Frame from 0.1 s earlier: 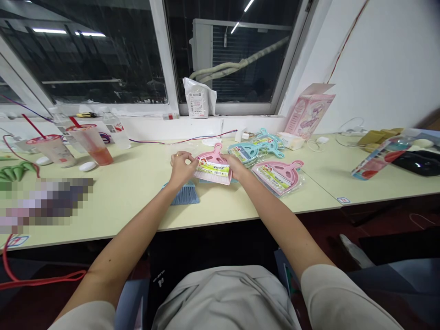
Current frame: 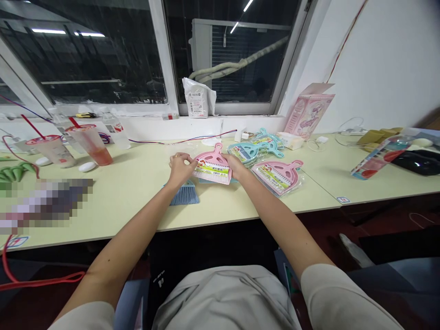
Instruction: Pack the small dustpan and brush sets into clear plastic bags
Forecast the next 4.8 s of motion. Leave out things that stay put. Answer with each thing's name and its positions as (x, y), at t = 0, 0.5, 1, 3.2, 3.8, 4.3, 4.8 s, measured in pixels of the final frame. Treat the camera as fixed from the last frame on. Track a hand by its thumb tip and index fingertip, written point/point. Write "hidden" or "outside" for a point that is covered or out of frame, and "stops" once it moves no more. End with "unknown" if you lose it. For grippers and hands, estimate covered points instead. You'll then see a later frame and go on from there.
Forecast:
pink hand brush with white bristles: (214, 162) (214, 162) (217, 158) (222, 153) (204, 154) (192, 155) (193, 157)
pink dustpan: (214, 168) (213, 167) (215, 162) (220, 155) (201, 155) (189, 157) (190, 158)
yellow-green label card: (212, 170) (211, 169) (215, 163) (217, 157) (195, 158) (183, 159) (184, 161)
left hand: (196, 161)/(194, 164) (188, 158)/(185, 156) (169, 156)/(168, 159) unknown
right hand: (217, 154)/(216, 156) (218, 154)/(218, 156) (222, 150)/(224, 152) (229, 151)/(230, 149) (222, 151)/(222, 152) (220, 168)/(227, 163) (220, 167)/(224, 164)

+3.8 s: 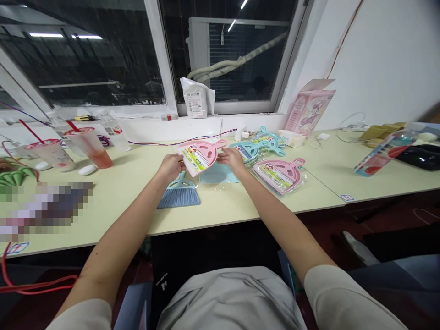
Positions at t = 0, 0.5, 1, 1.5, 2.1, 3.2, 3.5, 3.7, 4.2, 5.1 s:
pink hand brush with white bristles: (203, 154) (192, 156) (193, 157) (188, 159) (192, 160) (205, 163) (206, 162) (208, 164) (204, 160) (209, 177)
pink dustpan: (201, 156) (189, 158) (190, 159) (185, 160) (189, 161) (202, 164) (203, 163) (205, 166) (202, 161) (208, 176)
yellow-green label card: (195, 159) (183, 160) (184, 162) (177, 163) (180, 163) (194, 165) (196, 164) (197, 167) (192, 157) (205, 166)
clear plastic bag: (219, 176) (219, 175) (219, 172) (225, 150) (219, 159) (217, 166) (213, 166) (210, 166) (203, 161) (209, 179)
left hand: (186, 157)/(189, 154) (175, 159)/(178, 156) (176, 160)/(178, 157) (169, 160)/(171, 157) (174, 160)/(176, 157) (185, 159)/(185, 159) (183, 159)/(178, 157) (184, 159)/(177, 153) (185, 158)/(178, 155) (192, 164)/(190, 161)
right hand: (222, 151)/(222, 152) (221, 169)/(227, 163) (221, 167)/(225, 164) (240, 147)/(239, 149) (232, 151)/(232, 152) (226, 156)/(229, 153) (227, 157)/(229, 152) (226, 160)/(227, 154) (220, 162)/(223, 156) (221, 161)/(223, 157)

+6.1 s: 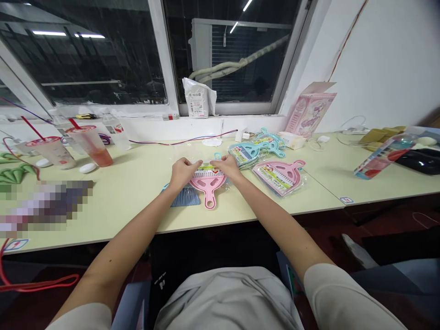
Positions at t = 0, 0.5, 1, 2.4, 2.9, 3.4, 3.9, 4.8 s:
pink hand brush with white bristles: (208, 182) (207, 183) (208, 183) (201, 175) stops
pink dustpan: (208, 181) (207, 181) (208, 181) (203, 172) stops
yellow-green label card: (207, 171) (207, 170) (208, 170) (203, 161) stops
clear plastic bag: (208, 182) (207, 182) (208, 182) (204, 174) stops
left hand: (200, 161)/(191, 167) (204, 165)/(191, 164) (204, 166)/(191, 163) (194, 160)/(181, 159) stops
right hand: (213, 164)/(221, 159) (210, 165)/(221, 159) (209, 165)/(220, 159) (219, 155)/(220, 149) (223, 152)/(219, 149) (221, 153)/(220, 150) (221, 155)/(222, 151) (222, 155)/(227, 152)

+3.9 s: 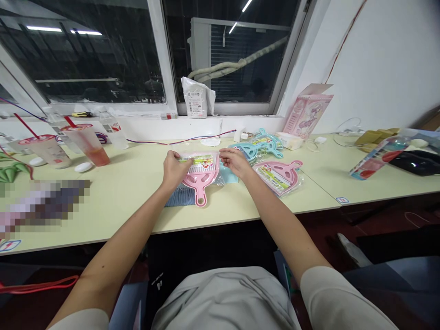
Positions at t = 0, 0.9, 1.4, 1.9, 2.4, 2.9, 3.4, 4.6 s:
left hand: (191, 160)/(179, 158) (193, 160)/(180, 158) (193, 161)/(181, 159) (194, 161)/(182, 159) (194, 162)/(182, 159) (193, 162)/(181, 159) (192, 162)/(181, 159) (185, 153)/(181, 153)

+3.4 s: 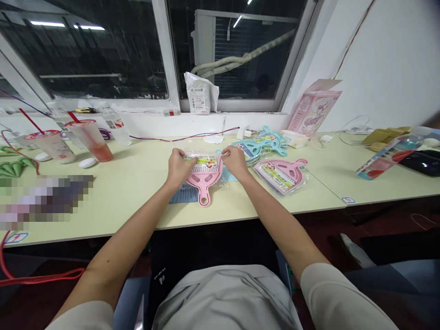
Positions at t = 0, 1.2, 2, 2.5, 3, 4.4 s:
pink hand brush with white bristles: (204, 174) (210, 168) (218, 145) (240, 149) (285, 169) (285, 169)
pink dustpan: (204, 172) (210, 166) (216, 145) (238, 149) (281, 172) (281, 172)
yellow-green label card: (204, 162) (208, 155) (204, 142) (228, 149) (278, 174) (278, 174)
clear plastic bag: (205, 173) (210, 168) (218, 146) (239, 149) (283, 173) (283, 173)
light blue dustpan: (226, 174) (226, 174) (226, 174) (226, 174) (226, 174) (212, 173)
left hand: (195, 159)/(183, 155) (188, 150)/(183, 149) (192, 147)/(188, 149) (205, 162)/(207, 156) (197, 165)/(200, 164) (175, 183)/(174, 181)
right hand: (224, 158)/(222, 155) (222, 149)/(224, 148) (233, 148)/(239, 146) (257, 155)/(257, 151) (298, 165)/(291, 163) (226, 165)/(223, 159)

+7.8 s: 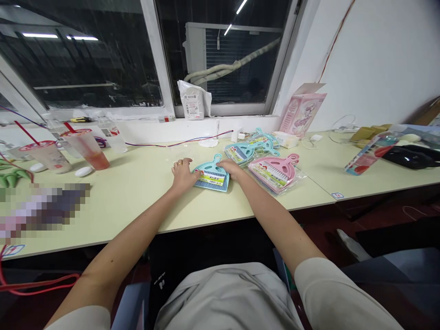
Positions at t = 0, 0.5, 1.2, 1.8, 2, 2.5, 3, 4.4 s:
blue hand brush: (213, 174) (214, 173) (209, 172) (208, 164) (208, 162) (197, 162) (183, 161) (181, 163)
light blue dustpan: (213, 178) (214, 177) (208, 176) (205, 166) (206, 163) (195, 164) (181, 163) (178, 165)
yellow-green label card: (212, 179) (212, 179) (207, 177) (203, 165) (203, 163) (189, 163) (174, 162) (172, 163)
clear plastic bag: (179, 153) (179, 153) (180, 156) (195, 175) (202, 179) (199, 179) (199, 173) (216, 163)
left hand: (198, 170)/(193, 161) (199, 173)/(203, 174) (173, 160)/(172, 155) (181, 176)/(185, 176) (185, 177)/(187, 179) (181, 163)/(185, 163) (167, 164)/(169, 161) (165, 165)/(165, 162)
right hand: (216, 165)/(216, 167) (216, 165)/(217, 165) (215, 165)/(217, 163) (217, 158)/(218, 157) (218, 157)/(219, 155) (205, 160)/(206, 159) (209, 168)/(210, 165) (223, 153)/(227, 153)

